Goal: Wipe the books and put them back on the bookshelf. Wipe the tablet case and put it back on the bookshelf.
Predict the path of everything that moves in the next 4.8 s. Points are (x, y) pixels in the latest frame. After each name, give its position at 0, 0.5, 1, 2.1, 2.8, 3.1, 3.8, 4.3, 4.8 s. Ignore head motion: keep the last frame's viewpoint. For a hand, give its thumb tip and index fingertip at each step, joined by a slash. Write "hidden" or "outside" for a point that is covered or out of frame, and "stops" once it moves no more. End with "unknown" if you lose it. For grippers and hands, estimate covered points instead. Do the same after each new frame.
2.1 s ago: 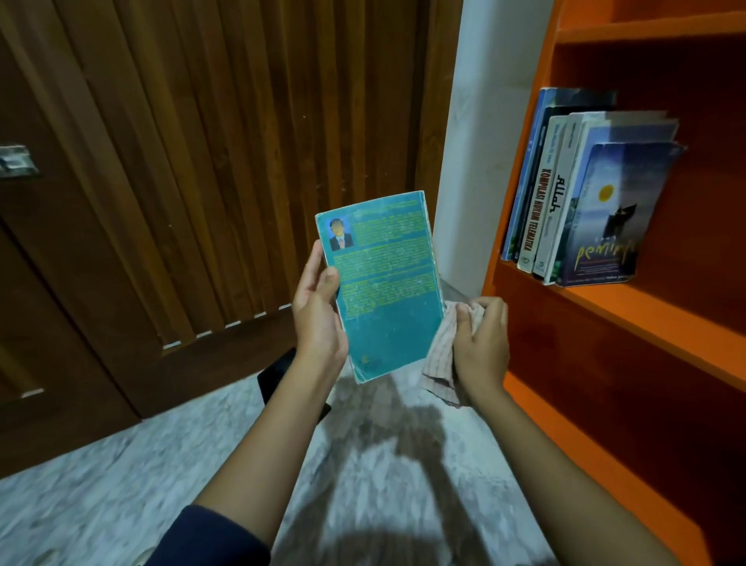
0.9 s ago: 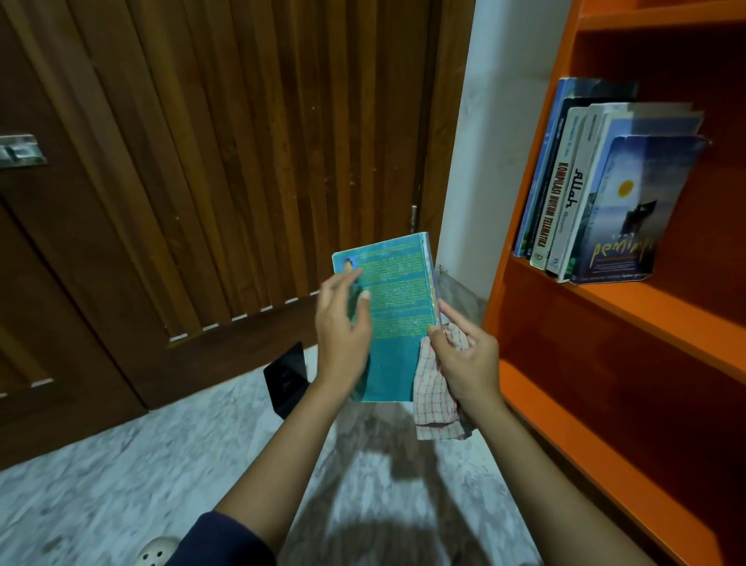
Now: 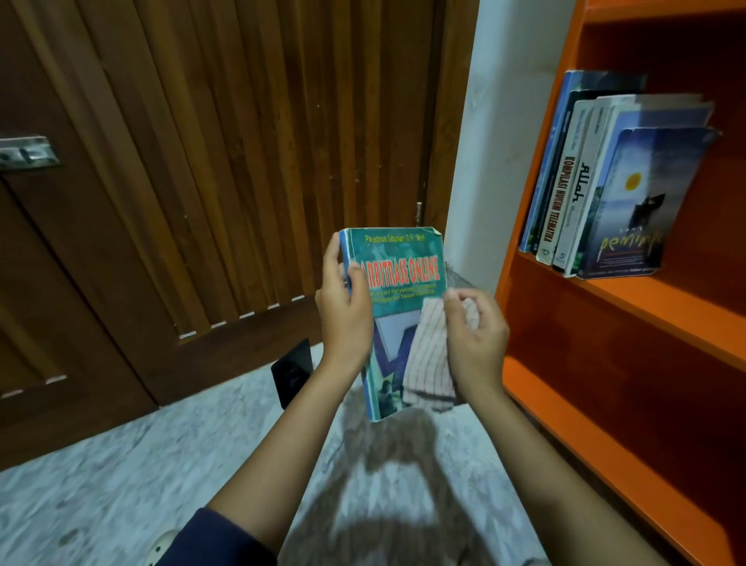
teal paperback book: (397, 317) (420, 333) (412, 312) (647, 225) (645, 216) (639, 215) (630, 227) stops
checkered cloth: (431, 352) (463, 295) (435, 328) (680, 274) (660, 255) (649, 262) (704, 232) (434, 286) (359, 389)
left hand: (355, 263)/(340, 233) (371, 273)/(368, 244) (370, 259)/(364, 234) (648, 143)/(664, 95) (656, 183)/(627, 135) (648, 188)/(629, 135) (605, 160)/(599, 137) (366, 241)/(365, 229) (294, 354)/(289, 342)
right hand: (448, 293)/(444, 297) (491, 241)/(496, 254) (456, 273)/(459, 286) (717, 199)/(724, 187) (692, 199)/(695, 187) (678, 208)/(679, 203) (738, 148)/(728, 170) (417, 242)/(435, 243) (359, 357)/(362, 356)

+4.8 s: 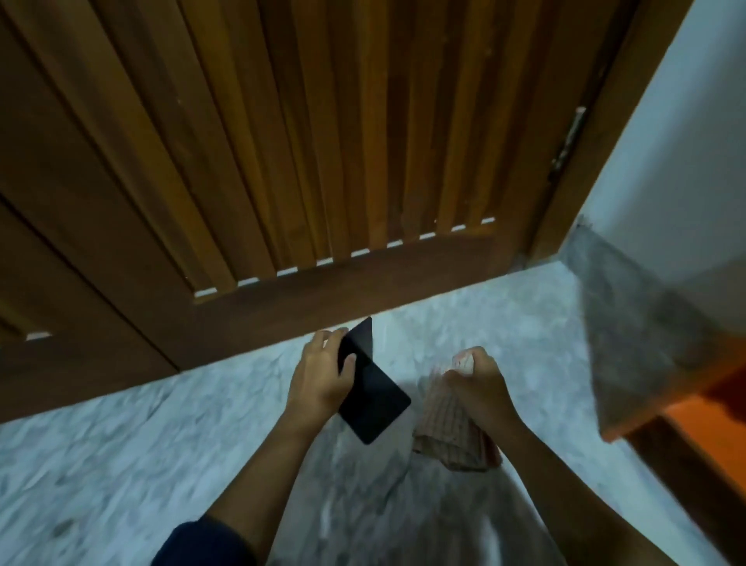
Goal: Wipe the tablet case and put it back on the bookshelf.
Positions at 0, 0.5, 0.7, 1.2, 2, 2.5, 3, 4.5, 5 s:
checkered cloth: (448, 422) (426, 446) (443, 440) (594, 479) outside outside outside (621, 546) (643, 489)
black L-shaped tablet case: (368, 385) (370, 384) (379, 397) outside hidden hidden hidden hidden hidden
left hand: (351, 350)/(343, 326) (348, 358)/(349, 334) (360, 353)/(363, 336) (543, 285)/(556, 252) outside (732, 411)/(713, 342) outside (538, 472)/(539, 411) (608, 519)/(630, 484)
right hand: (451, 370)/(456, 367) (428, 405)/(428, 397) (451, 399)/(450, 394) (592, 385)/(610, 379) outside outside/(621, 548) outside (709, 517)/(677, 481) (742, 480)/(718, 418)

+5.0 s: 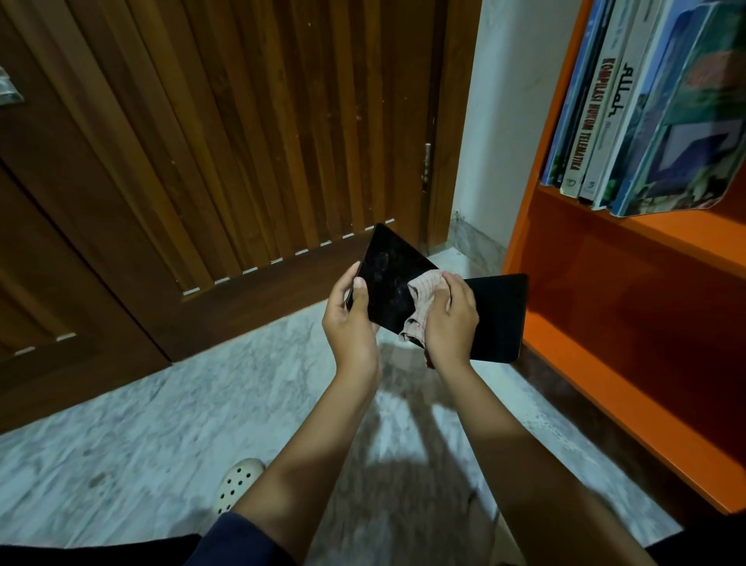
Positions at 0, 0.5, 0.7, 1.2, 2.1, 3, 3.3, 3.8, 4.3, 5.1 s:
checkered cloth: (420, 306) (415, 277) (408, 267) (399, 261) (391, 325) (400, 322) (414, 331) (445, 299) (404, 238) (415, 230)
black L-shaped tablet case: (408, 286) (473, 304) (476, 308) (485, 300) (443, 283) (457, 299) (395, 283) (401, 279) (410, 320) (407, 287)
left hand: (364, 277)/(362, 262) (394, 244)/(396, 225) (393, 242)/(396, 223) (386, 237)/(394, 215) (357, 258)/(370, 244) (382, 249)/(376, 235) (386, 253)/(378, 231) (367, 266)/(361, 232) (398, 264)/(388, 228) (402, 246)/(394, 212)
right hand: (445, 288)/(443, 271) (424, 250)/(438, 223) (412, 245)/(427, 214) (394, 247)/(395, 208) (389, 314)/(379, 287) (403, 309)/(399, 275) (413, 297)/(414, 279) (456, 261)/(453, 254) (401, 206)/(401, 199) (428, 204)/(420, 191)

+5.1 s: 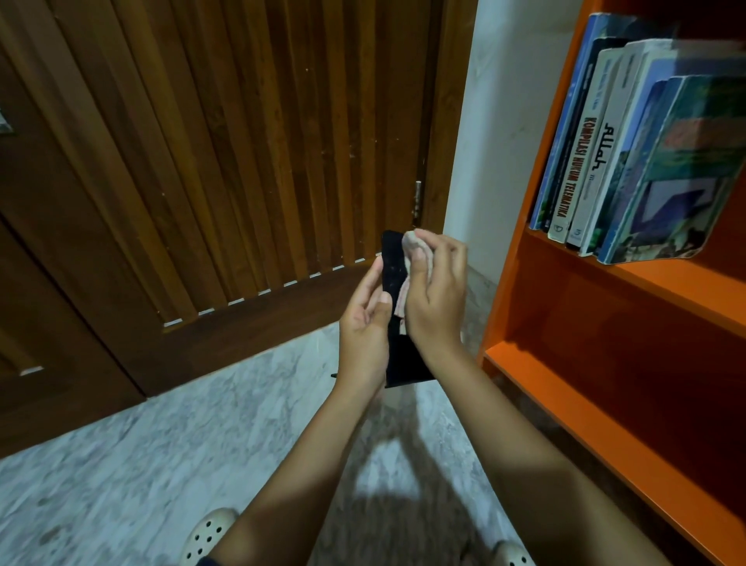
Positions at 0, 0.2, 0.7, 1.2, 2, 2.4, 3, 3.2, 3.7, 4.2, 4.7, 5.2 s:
checkered cloth: (408, 274) (402, 286) (390, 294) (409, 316) (399, 362) (406, 338) (380, 335) (372, 349) (377, 358) (377, 384) (419, 412) (378, 491)
black L-shaped tablet case: (399, 333) (395, 333) (379, 305) (380, 304) (359, 290) (367, 318) (374, 339) (432, 315) (412, 319) (394, 327) (358, 363) (356, 389)
left hand: (394, 291)/(387, 256) (396, 291)/(384, 256) (369, 291)/(361, 256) (359, 295)/(347, 260) (322, 282)/(310, 253) (349, 296)/(342, 276) (361, 306)/(378, 298) (354, 310)/(371, 300) (354, 308)/(370, 298) (340, 307)/(352, 298) (317, 336)/(326, 330) (326, 366)/(335, 361)
right hand: (421, 249)/(413, 235) (409, 261)/(399, 244) (396, 272)/(387, 253) (421, 295)/(418, 274) (406, 338)/(427, 304) (420, 303)/(431, 286) (387, 306)/(388, 288) (374, 330)/(371, 305) (381, 351)/(373, 320) (384, 381)/(379, 348) (418, 410)/(420, 399) (389, 469)/(393, 457)

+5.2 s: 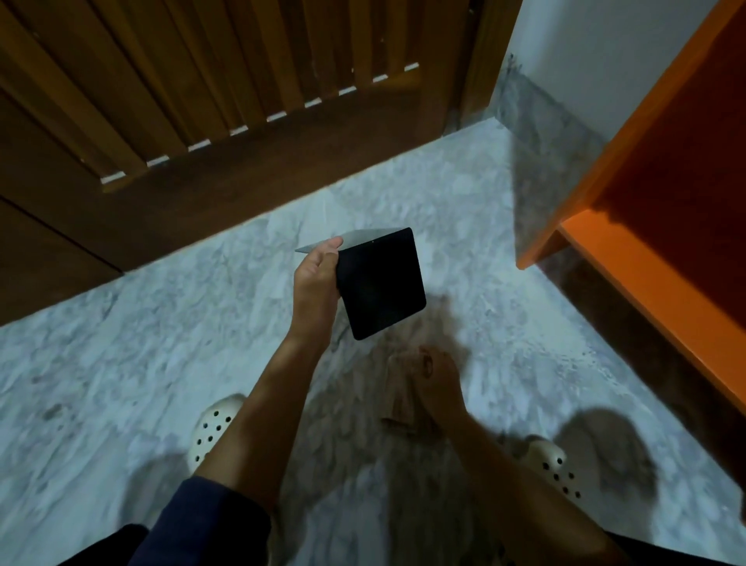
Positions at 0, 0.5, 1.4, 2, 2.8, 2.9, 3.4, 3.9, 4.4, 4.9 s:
checkered cloth: (403, 390) (433, 490) hidden hidden hidden hidden hidden hidden hidden hidden
black L-shaped tablet case: (378, 280) (455, 280) hidden hidden hidden hidden hidden hidden hidden outside
left hand: (333, 248)/(346, 239) (369, 193)/(400, 168) unknown
right hand: (415, 364)/(420, 348) (538, 247)/(514, 237) unknown

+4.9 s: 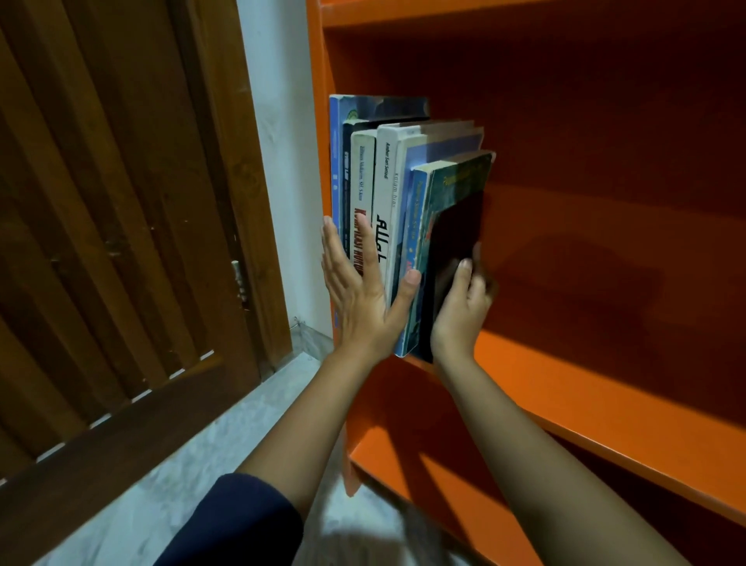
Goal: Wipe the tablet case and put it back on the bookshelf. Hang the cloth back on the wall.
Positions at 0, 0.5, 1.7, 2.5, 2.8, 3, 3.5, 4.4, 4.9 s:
checkered cloth: hidden hidden outside (140, 396) outside hidden hidden hidden hidden
black L-shaped tablet case: (449, 268) (460, 273) hidden (436, 289) stops
left hand: (411, 263)/(356, 218) (421, 270)/(366, 212) outside (84, 369)/(104, 360) outside unknown
right hand: (464, 264)/(469, 253) (463, 283)/(475, 264) outside (126, 334)/(151, 318) outside unknown

